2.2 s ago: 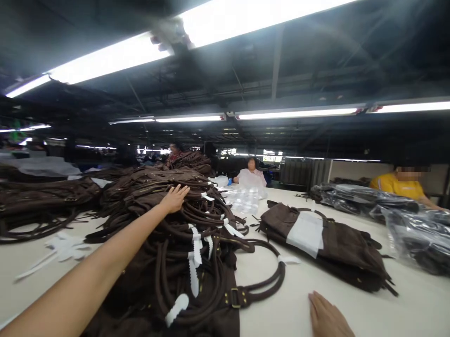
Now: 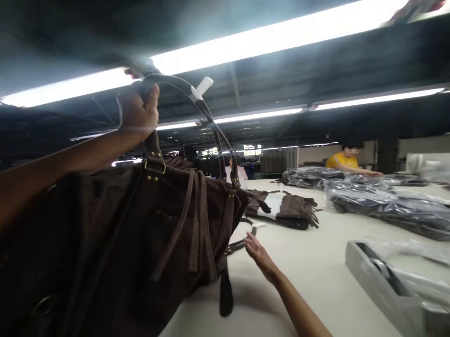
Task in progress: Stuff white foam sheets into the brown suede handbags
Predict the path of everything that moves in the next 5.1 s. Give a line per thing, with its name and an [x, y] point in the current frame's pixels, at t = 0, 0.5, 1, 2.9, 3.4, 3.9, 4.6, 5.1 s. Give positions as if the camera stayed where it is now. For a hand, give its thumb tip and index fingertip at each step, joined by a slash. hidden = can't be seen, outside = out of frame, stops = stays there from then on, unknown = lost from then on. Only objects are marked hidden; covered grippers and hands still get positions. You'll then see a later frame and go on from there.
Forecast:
brown suede handbag: hidden [166, 276] [250, 328] [237, 315] [190, 303] [237, 318] [240, 306] [242, 307]
right hand: [245, 246]/[245, 234] [283, 292]/[278, 270] [334, 294]/[340, 306] outside unknown

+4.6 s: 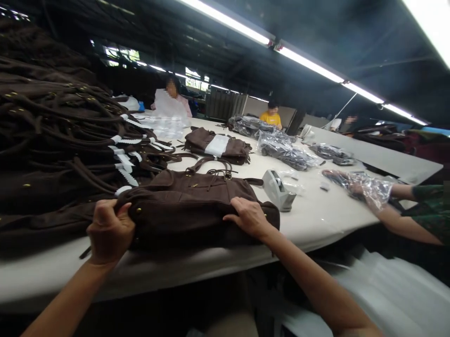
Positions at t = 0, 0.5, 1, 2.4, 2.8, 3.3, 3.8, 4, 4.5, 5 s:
brown suede handbag: [197, 212] [198, 212] [202, 212] [201, 165] [214, 161] [205, 206] [201, 210] [204, 218] [193, 219] [196, 207]
left hand: [126, 203]/[122, 198] [182, 219]/[180, 200] [165, 212]/[183, 208] [131, 103]/[142, 94] [125, 159]/[149, 138] [130, 236]/[159, 224] [121, 241]/[152, 236] [123, 260]/[141, 249] [114, 261]/[130, 245] [181, 228]/[189, 201]
right hand: [223, 217]/[231, 208] [225, 218]/[231, 217] [253, 212]/[248, 212] [277, 150]/[275, 144] [289, 178]/[283, 172] [253, 241]/[247, 215] [252, 236]/[241, 226] [256, 241]/[240, 232] [252, 248]/[235, 237] [245, 238]/[232, 230]

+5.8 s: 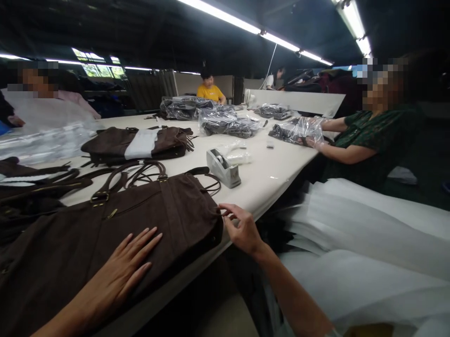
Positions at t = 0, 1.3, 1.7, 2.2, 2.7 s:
brown suede handbag: [112, 242] [123, 236] [130, 228] [125, 229] [113, 243]
left hand: [148, 266]/[160, 238] [186, 225]/[197, 208] [188, 241]/[202, 226] [184, 244]/[197, 226] [189, 215]/[185, 216]
right hand: [227, 219]/[218, 207] [225, 211]/[214, 209] [225, 190]/[217, 186] [214, 227]/[212, 207] [191, 275]/[200, 244]

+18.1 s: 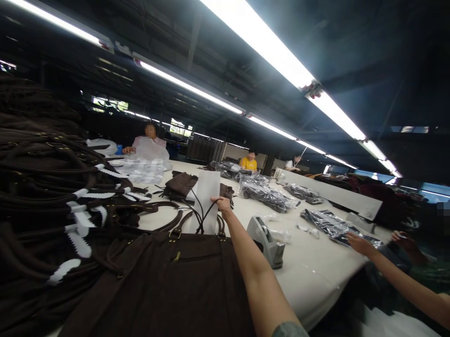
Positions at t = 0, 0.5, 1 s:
white foam sheet: [207, 198] [214, 209] [195, 257]
right hand: [207, 197]/[208, 200] [217, 222]/[218, 223] [210, 261]/[204, 265]

